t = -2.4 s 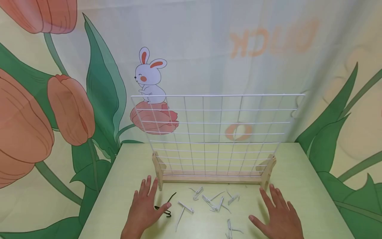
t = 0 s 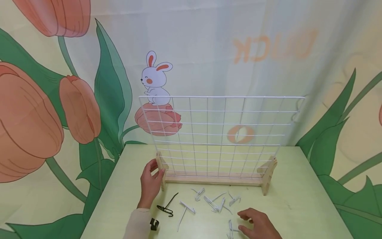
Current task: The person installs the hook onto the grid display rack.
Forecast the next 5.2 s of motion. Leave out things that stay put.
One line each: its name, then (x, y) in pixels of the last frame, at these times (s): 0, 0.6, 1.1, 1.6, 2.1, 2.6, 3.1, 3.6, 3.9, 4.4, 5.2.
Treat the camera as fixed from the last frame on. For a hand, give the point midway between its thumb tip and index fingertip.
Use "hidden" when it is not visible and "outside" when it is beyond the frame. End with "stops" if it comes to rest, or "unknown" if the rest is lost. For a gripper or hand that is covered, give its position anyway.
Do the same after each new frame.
white metal hook: (232, 230) (232, 229) (232, 228) (231, 228) (231, 228) (231, 226) (233, 223) (233, 217) (232, 207) (235, 195) (250, 170)
right hand: (234, 213) (232, 220) (231, 221) (230, 222) (230, 221) (231, 218) (232, 215) (229, 208) (230, 199) (235, 189) (247, 166)

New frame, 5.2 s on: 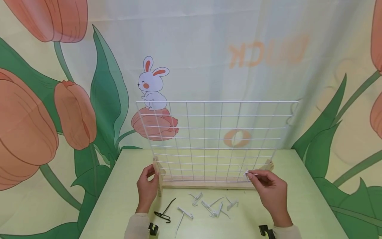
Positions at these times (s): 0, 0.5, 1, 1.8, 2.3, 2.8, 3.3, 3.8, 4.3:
white metal hook: (247, 173) (260, 155) (269, 146) (279, 139) (278, 141) (276, 144) (274, 146) stops
right hand: (244, 169) (258, 154) (267, 146) (277, 140) (275, 141) (273, 144) (270, 147) (269, 149) (268, 152)

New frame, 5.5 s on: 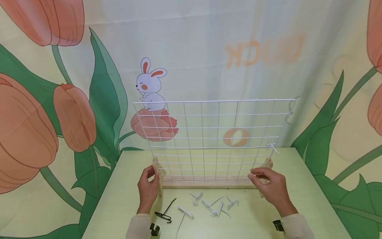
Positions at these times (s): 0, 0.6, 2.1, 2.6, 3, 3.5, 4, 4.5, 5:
right hand: (246, 170) (234, 182) (231, 193) (232, 197) (232, 200) (232, 202) (235, 198) (233, 195) (230, 198)

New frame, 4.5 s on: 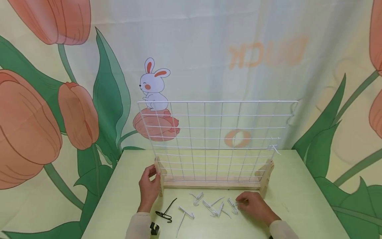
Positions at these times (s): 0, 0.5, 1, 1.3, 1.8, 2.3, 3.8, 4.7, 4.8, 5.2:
white metal hook: (233, 205) (232, 206) (233, 206) (233, 206) (234, 206) (235, 204) (236, 177) (244, 154) (244, 153) (243, 146)
right hand: (233, 196) (231, 199) (231, 200) (232, 200) (232, 197) (233, 194) (235, 174) (243, 155) (243, 154) (242, 147)

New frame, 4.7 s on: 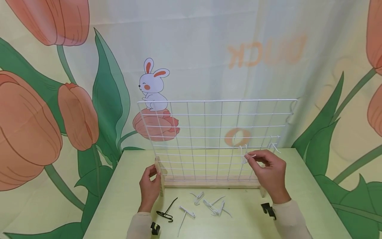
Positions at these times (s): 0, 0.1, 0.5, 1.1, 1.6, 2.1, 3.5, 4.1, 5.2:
white metal hook: (244, 153) (244, 152) (243, 145) (242, 143) (242, 145) stops
right hand: (243, 154) (243, 153) (242, 146) (239, 143) (237, 146) (237, 148) (234, 169) (227, 187) (224, 204)

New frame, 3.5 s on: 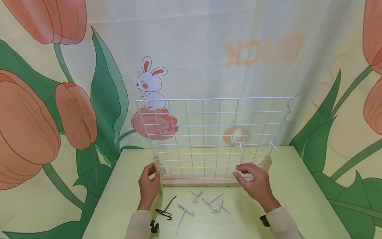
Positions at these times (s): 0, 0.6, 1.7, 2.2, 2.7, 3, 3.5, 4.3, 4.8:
white metal hook: (221, 206) (221, 206) (221, 206) (221, 206) (221, 206) (221, 207) (222, 205) (220, 200) (218, 195)
right hand: (232, 167) (225, 185) (222, 202) (221, 202) (220, 203) (220, 202) (222, 199) (218, 193) (218, 188)

